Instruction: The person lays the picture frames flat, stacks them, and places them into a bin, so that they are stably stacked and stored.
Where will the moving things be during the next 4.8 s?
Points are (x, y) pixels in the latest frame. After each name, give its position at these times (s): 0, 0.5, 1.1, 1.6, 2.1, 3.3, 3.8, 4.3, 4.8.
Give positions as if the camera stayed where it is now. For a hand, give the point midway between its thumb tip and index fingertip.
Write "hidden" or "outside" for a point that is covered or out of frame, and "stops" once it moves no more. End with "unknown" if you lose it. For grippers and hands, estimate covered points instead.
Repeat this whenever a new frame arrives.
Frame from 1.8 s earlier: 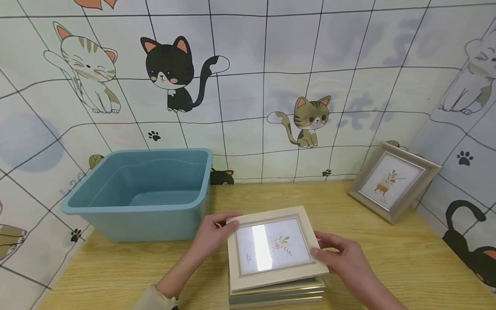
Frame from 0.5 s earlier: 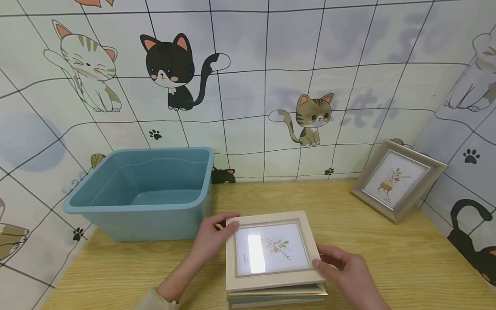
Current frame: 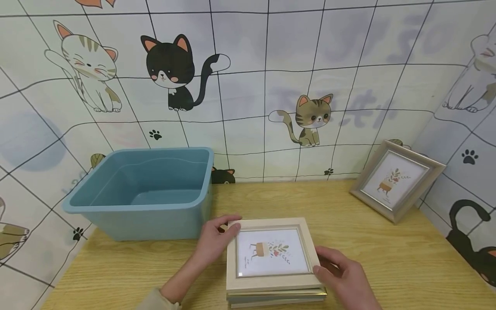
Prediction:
silver-gray picture frame: (396, 181) (396, 181) (396, 181) (396, 181) (394, 181) (374, 182) (347, 194) (298, 227) (279, 238)
left hand: (244, 222) (244, 223) (244, 223) (244, 222) (244, 222) (239, 211) (247, 201) (270, 199) (270, 205)
right hand: (317, 259) (317, 256) (389, 185) (439, 154) (429, 156) (414, 158) (392, 165) (338, 188) (317, 198)

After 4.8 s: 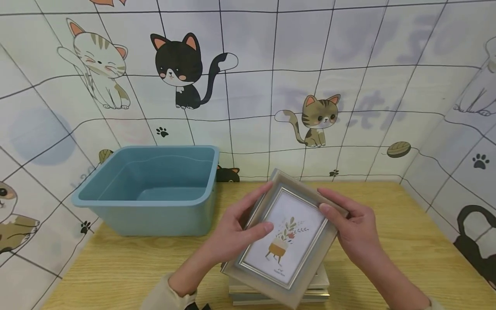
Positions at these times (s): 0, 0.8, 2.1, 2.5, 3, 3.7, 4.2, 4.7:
silver-gray picture frame: (284, 238) (290, 240) (298, 224) (290, 229) (278, 241) (277, 246) stops
left hand: (276, 204) (274, 212) (260, 214) (252, 209) (249, 208) (252, 216) (252, 216) (253, 211)
right hand: (322, 199) (331, 199) (344, 198) (335, 214) (323, 238) (322, 247) stops

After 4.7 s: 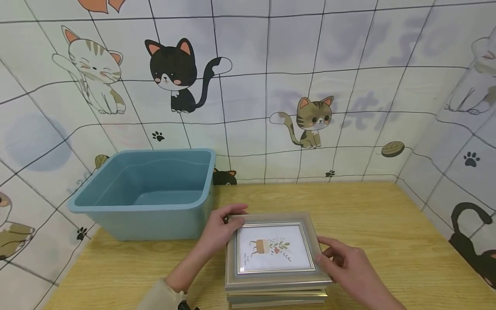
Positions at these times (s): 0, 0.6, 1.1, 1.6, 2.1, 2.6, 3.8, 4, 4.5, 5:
blue plastic bin: (148, 194) (148, 194) (148, 194) (148, 194) (150, 195) (149, 194) (188, 191) (198, 192) (222, 190) (247, 188)
left hand: (249, 213) (248, 209) (240, 194) (161, 181) (90, 180) (88, 182) (130, 186) (140, 186) (166, 185) (191, 183)
right hand: (319, 248) (324, 232) (307, 187) (267, 169) (228, 168) (204, 174) (245, 171) (255, 171) (279, 170) (302, 170)

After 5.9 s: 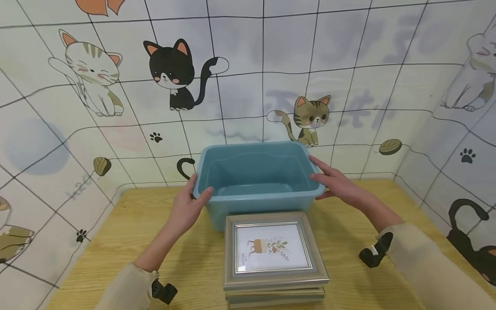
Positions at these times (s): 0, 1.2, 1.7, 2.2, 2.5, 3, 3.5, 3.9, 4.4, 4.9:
cream wooden picture frame: (274, 288) (274, 288) (274, 290) (274, 290) (274, 291) (274, 292) (276, 301) (277, 300) (276, 301) (277, 292)
left hand: (206, 180) (225, 234) (233, 239) (234, 240) (234, 239) (235, 240) (236, 247) (237, 245) (235, 243) (226, 228)
right hand: (314, 165) (315, 236) (310, 239) (310, 240) (310, 240) (312, 241) (317, 247) (317, 245) (319, 242) (324, 224)

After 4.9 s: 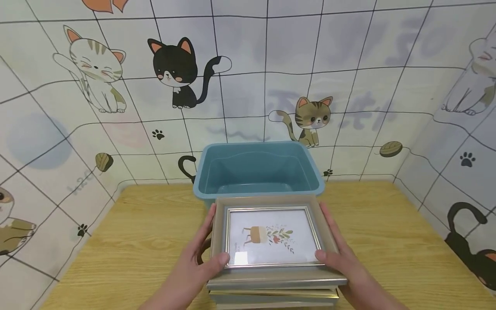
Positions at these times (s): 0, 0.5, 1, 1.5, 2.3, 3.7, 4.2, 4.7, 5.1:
cream wooden picture frame: (275, 289) (271, 266) (271, 241) (268, 213) (259, 164) (258, 172) (258, 173) (258, 173) (259, 178)
silver-gray picture frame: (273, 237) (270, 213) (270, 191) (268, 168) (259, 137) (257, 152) stops
stack of picture frames: (275, 300) (271, 279) (271, 256) (269, 229) (260, 180) (258, 184) stops
left hand: (227, 225) (218, 201) (218, 181) (218, 158) (226, 130) (230, 149) stops
right hand: (323, 224) (324, 198) (325, 177) (321, 153) (300, 127) (290, 141) stops

